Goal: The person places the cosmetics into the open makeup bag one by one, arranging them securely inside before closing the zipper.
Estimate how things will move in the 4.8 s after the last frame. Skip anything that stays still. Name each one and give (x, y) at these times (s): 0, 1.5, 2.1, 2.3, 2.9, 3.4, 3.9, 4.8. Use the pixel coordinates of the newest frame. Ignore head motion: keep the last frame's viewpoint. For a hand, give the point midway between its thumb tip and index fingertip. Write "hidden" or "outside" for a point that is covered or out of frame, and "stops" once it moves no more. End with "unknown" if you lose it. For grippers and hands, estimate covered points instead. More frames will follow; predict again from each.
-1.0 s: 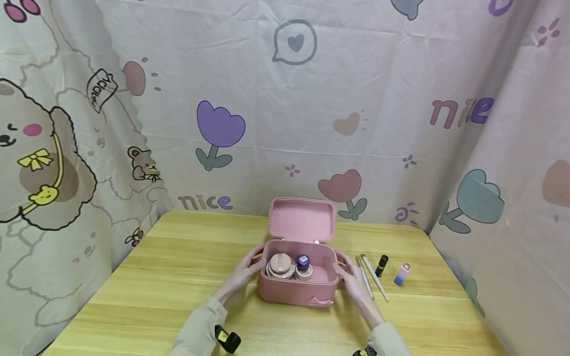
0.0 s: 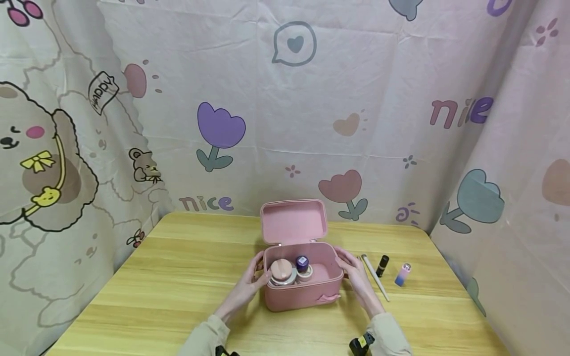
left hand: (261, 266) (253, 213) (253, 213) (249, 216) (244, 222) (241, 230) (239, 240) (235, 236)
right hand: (331, 255) (328, 269) (328, 268) (330, 265) (333, 262) (334, 260) (329, 264) (327, 256)

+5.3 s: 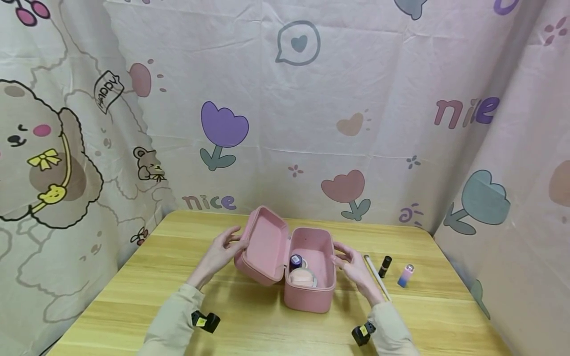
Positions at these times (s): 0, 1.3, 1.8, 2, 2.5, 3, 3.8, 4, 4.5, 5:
white makeup pencil: hidden hidden hidden hidden (362, 276) (358, 270) (347, 247) (344, 241) (332, 236) (319, 240)
right hand: (328, 253) (360, 272) (360, 274) (359, 273) (358, 275) (352, 267) (341, 244) (338, 239) (326, 234) (311, 238)

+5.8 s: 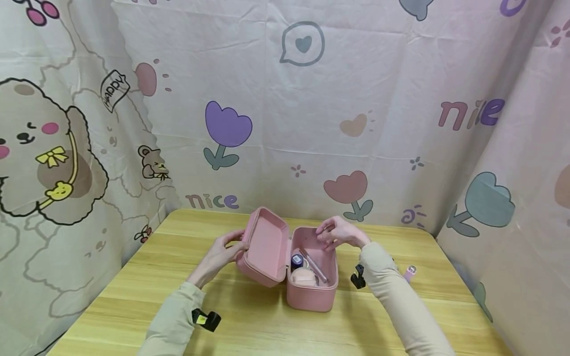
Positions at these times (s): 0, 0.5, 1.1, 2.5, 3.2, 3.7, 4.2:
white makeup brush: (377, 274) (377, 274) (377, 274) (377, 274) (370, 272) (366, 270) (360, 269)
right hand: (314, 239) (317, 239) (338, 240) (358, 283) (363, 274) (360, 270) (352, 261)

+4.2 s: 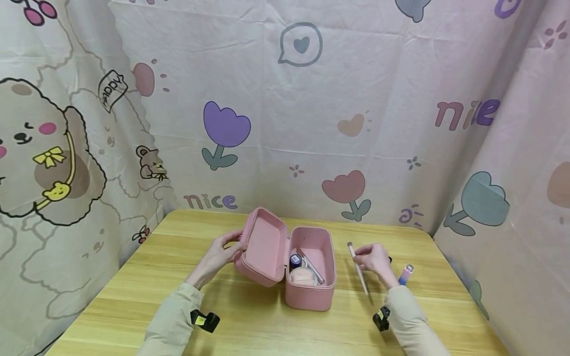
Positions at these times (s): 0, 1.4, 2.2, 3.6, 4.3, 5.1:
white makeup brush: (358, 268) (351, 250) (335, 238) (312, 267) stops
right hand: (351, 260) (343, 238) (326, 225) (309, 232) (319, 230) (363, 243)

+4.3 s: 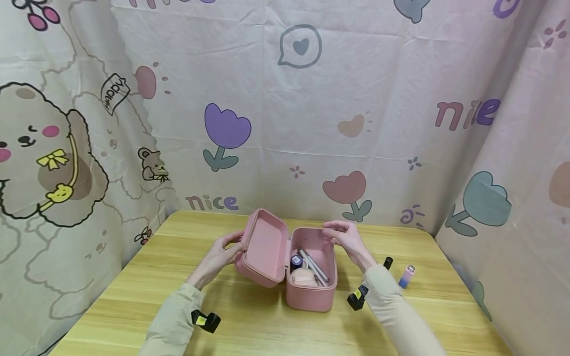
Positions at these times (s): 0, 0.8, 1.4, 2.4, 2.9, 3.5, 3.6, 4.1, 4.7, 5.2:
black lipstick tube: (387, 264) (387, 264) (387, 264) (389, 260) (371, 248) (354, 228) (350, 224) (330, 223) (318, 230) (316, 240)
right hand: (319, 230) (364, 243) (381, 251) (382, 255) (366, 236) (351, 218) (348, 215) (328, 214) (315, 223) (309, 235)

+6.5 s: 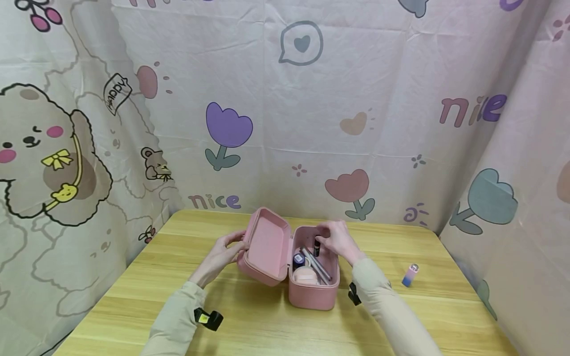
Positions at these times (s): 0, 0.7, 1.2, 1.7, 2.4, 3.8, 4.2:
pink and blue lipstick tube: (411, 275) (411, 275) (411, 275) (411, 275) (409, 276) (381, 248) (364, 240)
right hand: (311, 235) (391, 229) (424, 249) (412, 265) (411, 269) (382, 240) (364, 231)

